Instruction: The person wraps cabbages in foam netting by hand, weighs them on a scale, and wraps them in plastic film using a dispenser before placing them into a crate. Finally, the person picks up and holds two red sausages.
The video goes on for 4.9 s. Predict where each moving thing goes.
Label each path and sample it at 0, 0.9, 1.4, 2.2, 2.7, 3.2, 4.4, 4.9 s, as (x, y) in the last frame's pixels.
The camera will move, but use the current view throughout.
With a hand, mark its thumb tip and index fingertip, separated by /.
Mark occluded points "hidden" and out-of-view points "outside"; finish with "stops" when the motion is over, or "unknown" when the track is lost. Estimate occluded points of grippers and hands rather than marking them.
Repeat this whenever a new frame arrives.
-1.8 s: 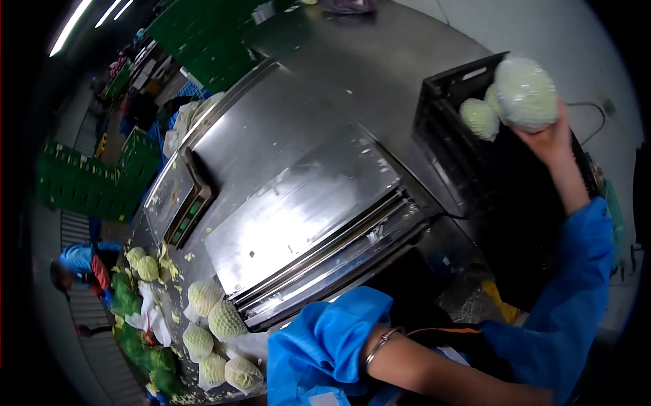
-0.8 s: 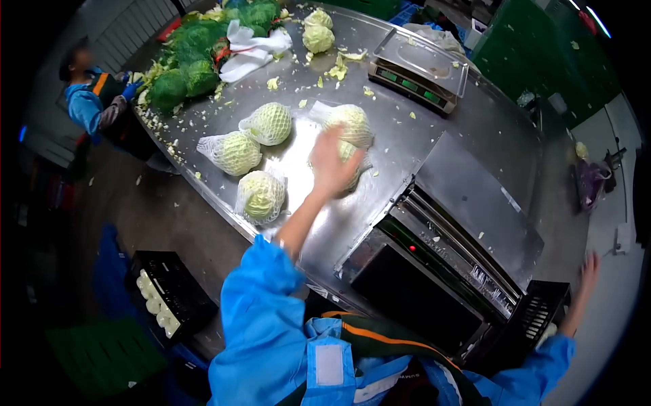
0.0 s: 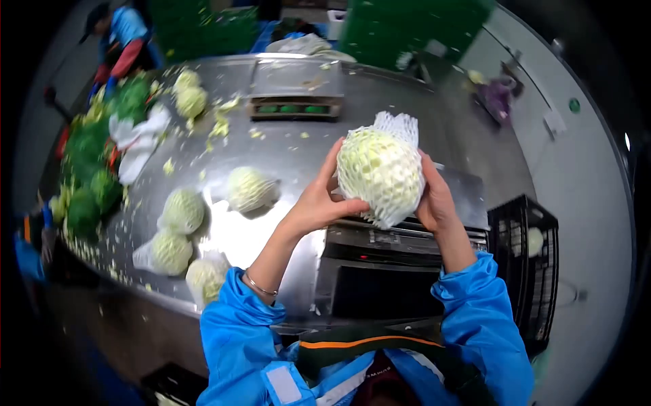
large cabbage in foam net: (380, 173) (443, 187) (451, 195) (453, 193) (427, 193) (430, 285) (442, 335) (582, 273)
clear plastic film sheet: hidden hidden hidden (463, 248) (438, 181) (440, 277) (451, 338) (585, 271)
left hand: (366, 209)/(341, 143) (430, 204)/(406, 172) (435, 221)/(424, 185) (375, 238)/(375, 253) (401, 200)/(417, 162) (413, 301)/(409, 274) (444, 304)/(447, 304) (492, 320)/(505, 310)
right hand: (423, 157)/(404, 147) (465, 186)/(458, 171) (462, 172)/(453, 164) (509, 258)/(509, 261) (447, 198)/(441, 171) (459, 299)/(446, 285) (455, 277)/(443, 279) (566, 290)/(564, 277)

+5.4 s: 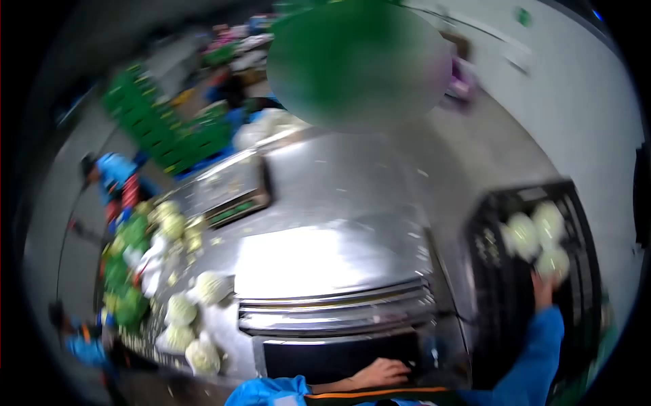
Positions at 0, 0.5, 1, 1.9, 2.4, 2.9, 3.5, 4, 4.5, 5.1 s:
large cabbage in foam net: (552, 265) (547, 282) stops
clear plastic film sheet: (552, 265) (547, 282) stops
left hand: (393, 383)/(406, 376) (391, 381)/(402, 374) (386, 386)/(398, 377) (390, 391)/(401, 379) (384, 395)/(393, 385) (383, 396)/(390, 389) (384, 396)/(393, 387) (379, 397)/(392, 385) (385, 397)/(395, 383) (382, 391)/(387, 388)
right hand: (556, 272)/(553, 269) (540, 253)/(543, 241) (494, 257)/(505, 235) (496, 263)/(498, 251) (496, 262)/(495, 255) (498, 263)/(501, 257) (498, 263)/(500, 254) stops

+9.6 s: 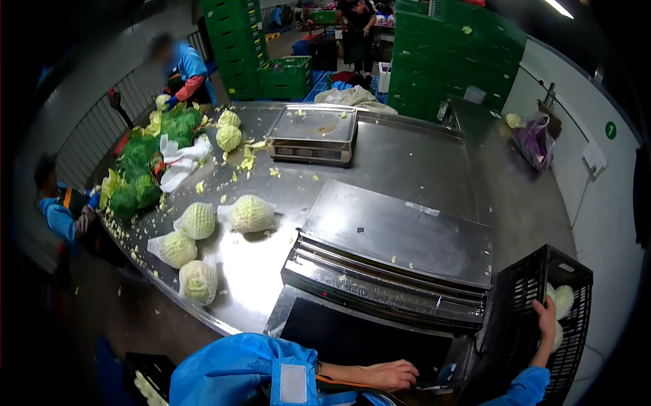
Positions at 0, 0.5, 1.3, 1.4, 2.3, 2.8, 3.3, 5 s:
left hand: (401, 390)/(406, 388) (396, 392)/(401, 389) (206, 280)/(186, 266) (210, 279)/(190, 262) (216, 287)/(185, 275) (219, 286)/(192, 262) (204, 280)/(179, 266) unknown
right hand: (536, 301)/(537, 294) (538, 299)/(541, 295) (523, 330)/(531, 331) (525, 334)/(533, 335) (531, 335)/(541, 332) (529, 336)/(543, 331) (527, 340)/(543, 331) unknown

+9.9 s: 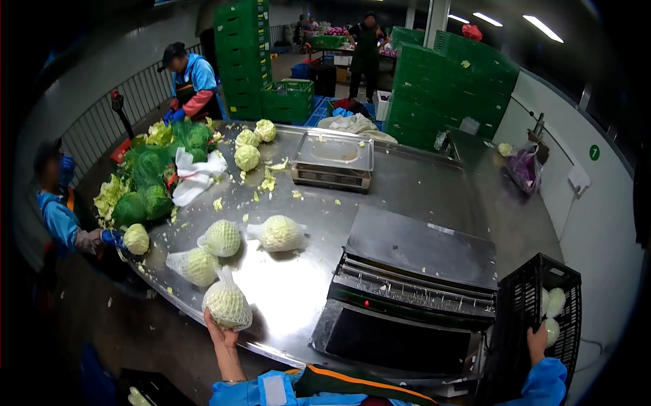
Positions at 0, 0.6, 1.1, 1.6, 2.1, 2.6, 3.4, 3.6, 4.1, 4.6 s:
cabbage in foam net: (228, 304) (411, 230) (433, 242) (435, 241) (436, 241) (436, 241) (434, 242) (438, 242) (449, 256) (438, 250)
left hand: (207, 304)/(219, 292) (421, 224)/(398, 202) (448, 246)/(430, 216) (450, 242)/(428, 216) (451, 244)/(429, 216) (450, 242)/(429, 215) (448, 243)/(426, 215) (451, 229)/(429, 220) (436, 245)/(430, 242) (431, 244)/(431, 227)
right hand: (531, 330)/(543, 322) (531, 329)/(543, 321) (529, 331)/(533, 323) (530, 332)/(533, 326) (531, 328)/(532, 325) (530, 329)/(536, 327) (532, 328)/(533, 324) (538, 324)/(542, 321) (466, 251)/(472, 238) (469, 259)/(469, 252)

